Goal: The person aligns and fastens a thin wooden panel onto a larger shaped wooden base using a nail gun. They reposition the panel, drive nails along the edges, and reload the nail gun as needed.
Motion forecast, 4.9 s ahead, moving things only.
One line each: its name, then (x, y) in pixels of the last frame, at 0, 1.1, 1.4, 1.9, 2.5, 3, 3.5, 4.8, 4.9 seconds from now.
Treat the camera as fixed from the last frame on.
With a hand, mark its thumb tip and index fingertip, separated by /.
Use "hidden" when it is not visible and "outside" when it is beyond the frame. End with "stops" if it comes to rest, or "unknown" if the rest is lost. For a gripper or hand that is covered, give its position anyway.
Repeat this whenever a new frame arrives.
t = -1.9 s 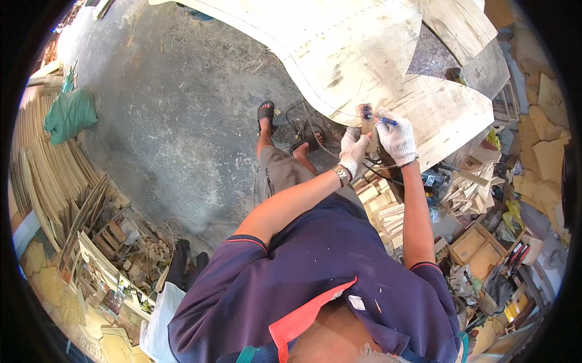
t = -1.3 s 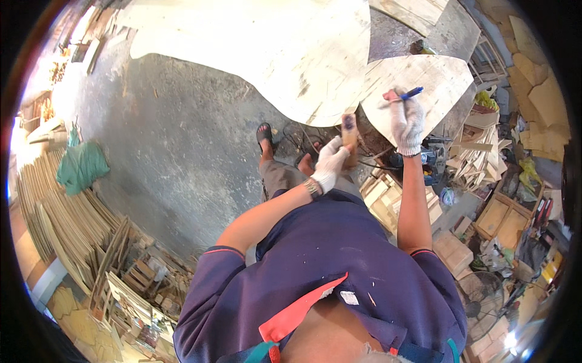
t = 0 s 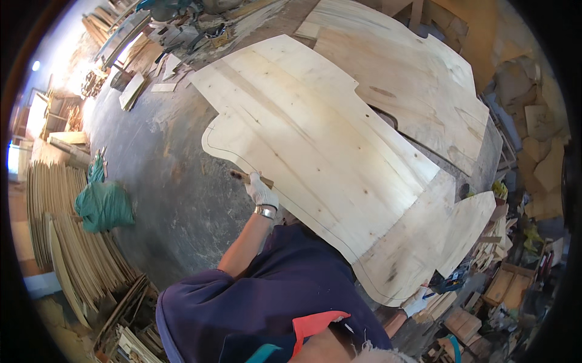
large pale shaped plywood panel: (323, 154) (329, 157) (349, 151) (356, 117) (370, 163) stops
small wooden marking gauge block: (250, 179) (256, 174) (280, 143) (283, 75) (316, 208) (325, 221) (329, 221) (333, 222) (334, 223)
blue pen: (427, 295) (418, 283) (404, 292) (397, 248) (391, 261) (363, 240) (350, 225) stops
left hand: (254, 173)/(255, 172) (262, 168)/(262, 166) (288, 139)/(286, 137) (294, 78)/(293, 76) (311, 221)/(311, 204) (319, 234)/(316, 219) (324, 234)/(319, 222) (329, 236)/(325, 222) (330, 238)/(327, 224)
right hand: (429, 284)/(421, 284) (419, 275)/(410, 284) (405, 285)/(398, 291) (397, 238)/(386, 246) (397, 251)/(383, 250) (354, 231)/(354, 230) (341, 223)/(345, 221) stops

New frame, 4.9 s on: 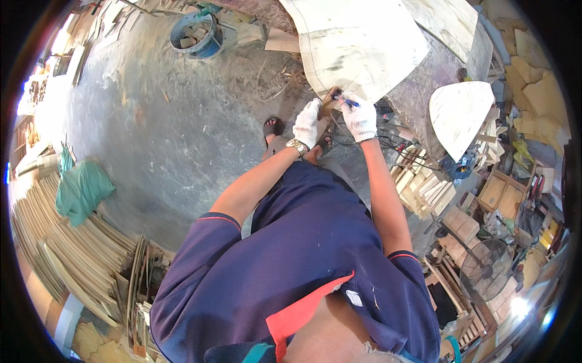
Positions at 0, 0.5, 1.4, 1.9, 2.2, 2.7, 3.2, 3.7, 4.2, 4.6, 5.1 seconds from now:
small wooden marking gauge block: (329, 101) (340, 104) (352, 107) (356, 105) (357, 105) (358, 104) (360, 103) (360, 103) (362, 102) stops
blue pen: (347, 101) (360, 105) (372, 105) (376, 102) (377, 100) (379, 98) (380, 96) (380, 96) stops
left hand: (327, 118)/(321, 103) (341, 122)/(332, 108) (357, 123)/(345, 113) (363, 123)/(349, 113) (365, 121)/(351, 113) (368, 119)/(354, 111) (369, 118)/(355, 112) (370, 118)/(356, 111) (373, 115)/(360, 111) stops
right hand: (342, 101)/(342, 97) (352, 104)/(353, 102) (363, 105)/(365, 102) (367, 103)/(368, 100) (368, 101)/(369, 99) (369, 100)/(371, 98) (371, 99)/(373, 96) (372, 99)/(374, 97) (375, 98)/(376, 94) stops

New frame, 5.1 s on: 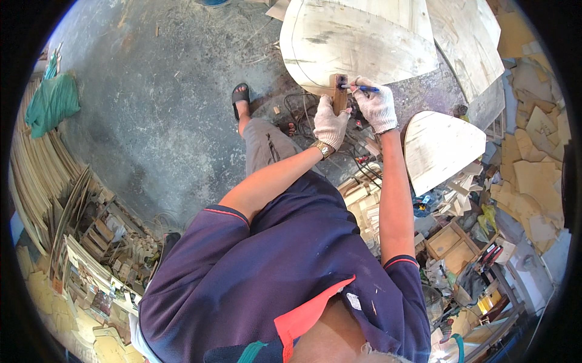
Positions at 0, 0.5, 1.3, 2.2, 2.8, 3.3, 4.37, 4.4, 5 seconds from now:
small wooden marking gauge block: (339, 93) (343, 92) (338, 88) (338, 85) (337, 85) (331, 87) (317, 97) (317, 97) (311, 92)
blue pen: (362, 88) (366, 86) (393, 107) (361, 98) (355, 94) (348, 97) (330, 107) (330, 107) (322, 102)
left hand: (347, 109)/(332, 102) (351, 108)/(337, 101) (351, 104)/(331, 94) (344, 97)/(346, 96) (345, 88)/(352, 96) (338, 97)/(342, 101) (317, 108)/(320, 111) (316, 108)/(319, 111) (306, 104)/(307, 105)
right hand: (352, 88)/(353, 85) (357, 87)/(358, 82) (381, 100)/(384, 99) (352, 92)/(354, 90) (348, 87)/(350, 90) (341, 91)/(342, 93) (326, 97)/(328, 98) (325, 97)/(327, 98) (318, 93)/(320, 94)

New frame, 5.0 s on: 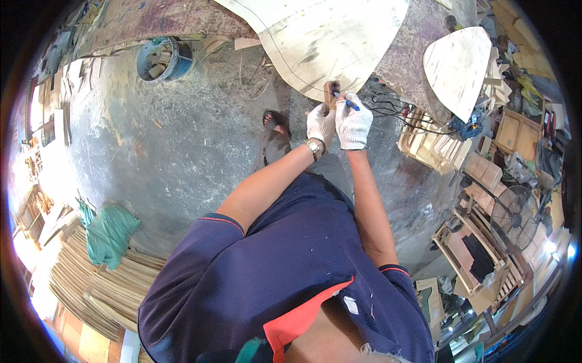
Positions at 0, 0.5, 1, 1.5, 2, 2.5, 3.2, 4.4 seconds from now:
small wooden marking gauge block: (332, 94) (324, 100) (345, 93) (337, 83) (338, 82) (334, 81) (334, 81) (338, 76)
blue pen: (349, 103) (358, 116) (406, 105) (380, 75) (379, 72) (371, 75) stops
left hand: (336, 107)/(337, 106) (329, 109)/(328, 108) (355, 98)/(354, 98) (348, 92)/(349, 95) (349, 90)/(348, 89) (344, 91)/(343, 86) (346, 89)/(346, 86) (350, 85)/(350, 82)
right hand: (342, 98)/(344, 97) (349, 109)/(351, 103) (399, 99)/(397, 101) (370, 78)/(368, 74) (370, 73)/(367, 71) (362, 79)/(358, 74) stops

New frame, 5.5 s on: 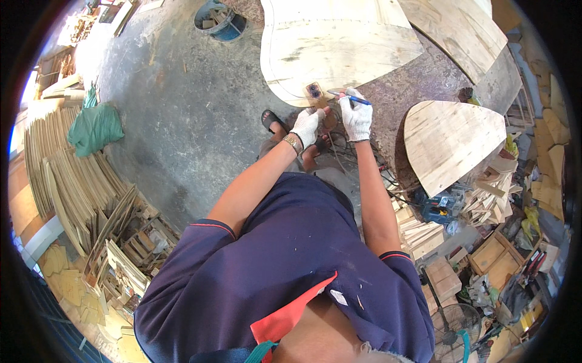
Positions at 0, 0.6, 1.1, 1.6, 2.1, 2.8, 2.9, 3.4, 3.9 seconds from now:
small wooden marking gauge block: (318, 98) (318, 97) (318, 96) (319, 96) (319, 96) (301, 125) (275, 121) (206, 92) (198, 78)
blue pen: (353, 98) (349, 99) (348, 106) (346, 97) (347, 95) (370, 149) (358, 157) (261, 136) (236, 94)
left hand: (325, 108)/(327, 110) (323, 109)/(326, 108) (324, 109)/(328, 108) (324, 108)/(327, 107) (327, 107)/(329, 109) (302, 131)/(304, 130) (276, 124)/(279, 124) (200, 89)/(208, 95) (193, 81)/(194, 76)
right hand: (341, 95)/(339, 94) (337, 96)/(338, 93) (338, 104)/(340, 102) (334, 95)/(334, 94) (335, 93)/(337, 90) (359, 143)/(362, 141) (356, 155)/(356, 151) (260, 132)/(260, 129) (224, 94)/(233, 85)

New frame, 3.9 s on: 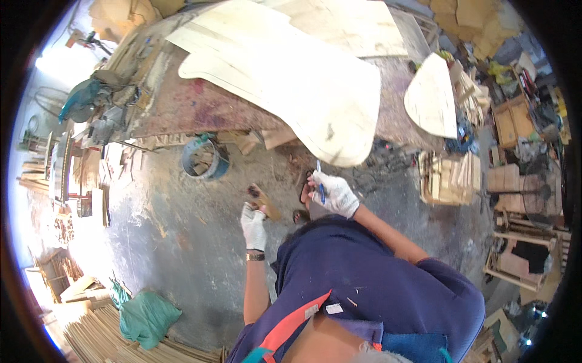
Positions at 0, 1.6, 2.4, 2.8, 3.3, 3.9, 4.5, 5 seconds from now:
large pale shaped plywood panel: (286, 73) (271, 76) (275, 112) (268, 100) (268, 100) (268, 100) (252, 111) (261, 91)
small wooden marking gauge block: (264, 201) (398, 178) (397, 134) (319, 96) (244, 91) (291, 72) (163, 121) (187, 123)
blue pen: (320, 184) hidden (395, 150) (332, 114) (314, 100) hidden hidden hidden
thin tan plywood panel: (346, 32) (346, 32) (346, 32) (346, 32) (346, 32) (346, 32) (329, 53) (394, 31)
left hand: (261, 207)/(258, 203) (219, 85)/(224, 87) (214, 136)/(224, 138) (231, 122)/(234, 126) (247, 83)/(251, 84) (290, 61)/(295, 66) (172, 112)/(169, 120) (187, 109)/(189, 115)
right hand: (311, 191)/(312, 180) (395, 173)/(390, 179) (392, 140)/(397, 142) (324, 109)/(325, 104) (311, 92)/(308, 92) (384, 64)/(378, 68) (389, 56)/(383, 62) (473, 46)/(477, 40)

